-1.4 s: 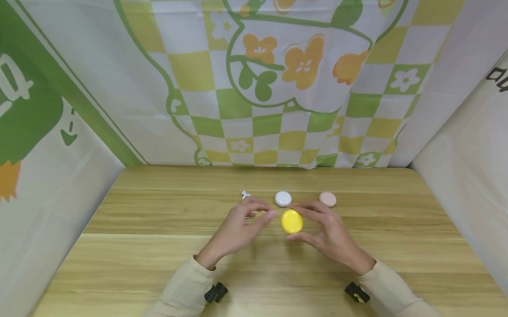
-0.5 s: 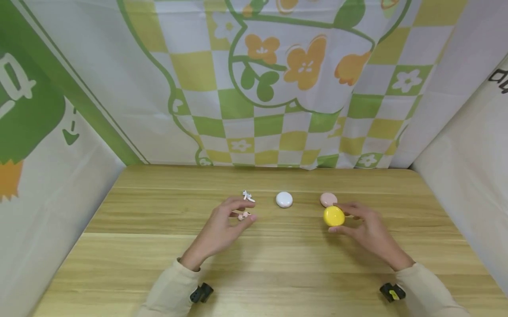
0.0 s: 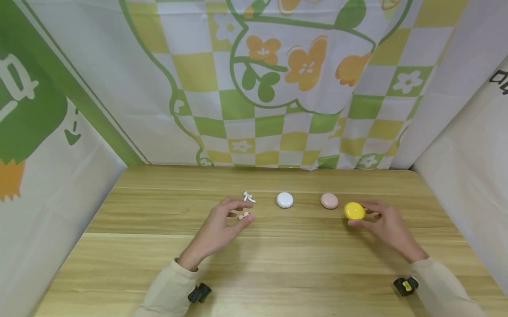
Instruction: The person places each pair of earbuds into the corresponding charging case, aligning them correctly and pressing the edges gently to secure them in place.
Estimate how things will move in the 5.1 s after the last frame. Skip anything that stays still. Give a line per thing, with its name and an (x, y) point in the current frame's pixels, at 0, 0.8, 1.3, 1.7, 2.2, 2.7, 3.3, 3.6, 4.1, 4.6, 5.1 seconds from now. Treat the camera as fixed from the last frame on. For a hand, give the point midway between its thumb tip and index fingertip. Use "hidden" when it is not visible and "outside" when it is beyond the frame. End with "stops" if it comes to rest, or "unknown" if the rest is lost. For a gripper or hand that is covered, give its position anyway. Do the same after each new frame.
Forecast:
yellow earbud case: (354, 211) (358, 207) (359, 206) stops
right hand: (343, 212) (347, 207) (348, 206) (349, 203) (348, 203) (350, 201) (339, 202) (330, 201) (322, 200) (320, 200) (317, 203)

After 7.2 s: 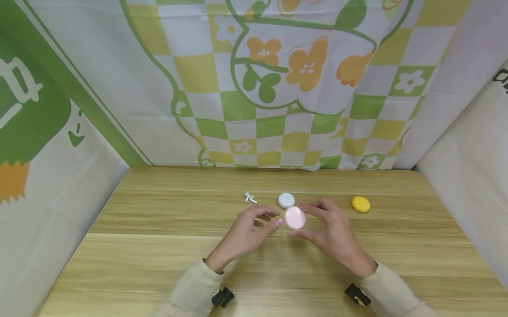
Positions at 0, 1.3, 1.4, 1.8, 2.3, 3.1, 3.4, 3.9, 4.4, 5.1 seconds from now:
left hand: (274, 217) (274, 220) (274, 219) (275, 220) (279, 218) (275, 217) (265, 208) (244, 207) (240, 214) (240, 218)

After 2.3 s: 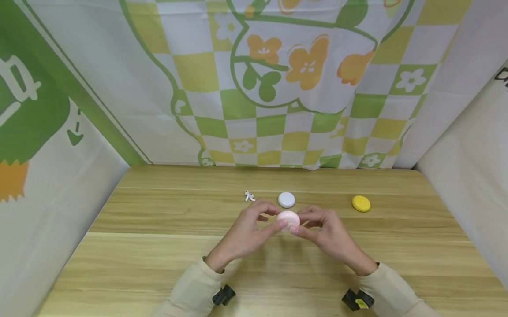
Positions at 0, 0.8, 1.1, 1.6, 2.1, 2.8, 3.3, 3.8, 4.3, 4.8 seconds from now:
pink earbud: hidden hidden hidden hidden hidden (243, 216) (243, 218) (242, 218) (241, 218) (255, 223)
left hand: (279, 217) (276, 216) (265, 207) (244, 206) (240, 213) (240, 217) (240, 219) (241, 218) (238, 219) (238, 224)

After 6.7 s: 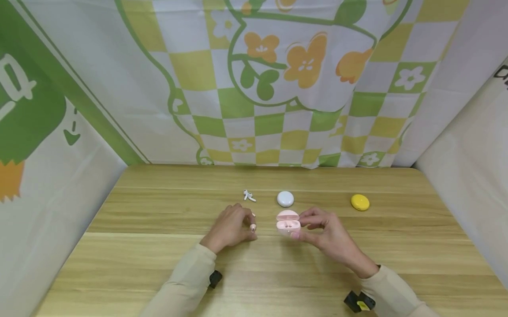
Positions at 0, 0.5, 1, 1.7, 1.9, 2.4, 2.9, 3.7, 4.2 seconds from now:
pink earbud: (252, 227) (254, 225) (261, 215) (277, 215) (282, 218) (286, 220) (288, 223) (291, 227) (291, 228)
left hand: (248, 231) (250, 227) (256, 218) (273, 218) (278, 220) (281, 224) (281, 221) (248, 206) (243, 215)

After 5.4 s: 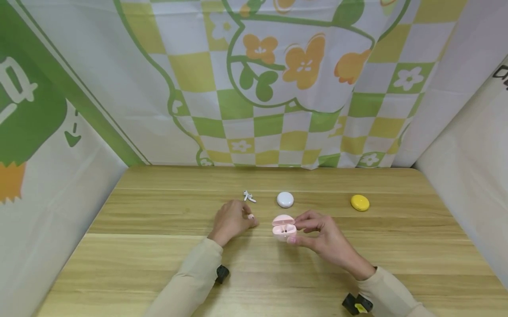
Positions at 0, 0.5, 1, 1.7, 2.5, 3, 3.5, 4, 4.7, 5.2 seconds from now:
pink earbud: (290, 230) (290, 230) (290, 230) (290, 230) (290, 229) (290, 229) (290, 229) (290, 228) (291, 223) (292, 220)
pink earbud: (251, 217) (252, 218) (256, 216) (250, 220) (246, 219) (246, 219) (251, 216) (264, 207) (280, 216) (280, 215)
left hand: (248, 216) (249, 220) (252, 217) (247, 221) (243, 217) (242, 221) (248, 219) (261, 210) (278, 218) (278, 217)

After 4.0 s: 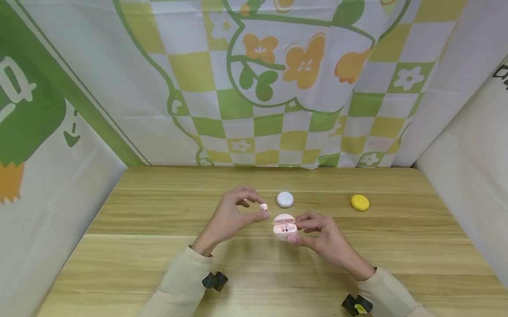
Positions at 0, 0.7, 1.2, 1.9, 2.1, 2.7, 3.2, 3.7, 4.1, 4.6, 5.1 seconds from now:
pink earbud case: (284, 226) (287, 223) (288, 221) (286, 220) (285, 220) (285, 222) (286, 222) (286, 222) (286, 223) (286, 225) (294, 221)
pink earbud: (264, 207) (280, 216) (281, 215) (281, 220) (280, 221) (280, 223) hidden hidden hidden hidden hidden
left hand: (261, 211) (278, 218) (278, 217) (271, 204) (272, 208) (274, 214) (276, 217) (275, 219) (276, 220) (275, 221) (270, 216)
right hand: (280, 233) (280, 227) (281, 224) (281, 224) (281, 225) (280, 227) (280, 224) (279, 224) (278, 222) (275, 224) (285, 223)

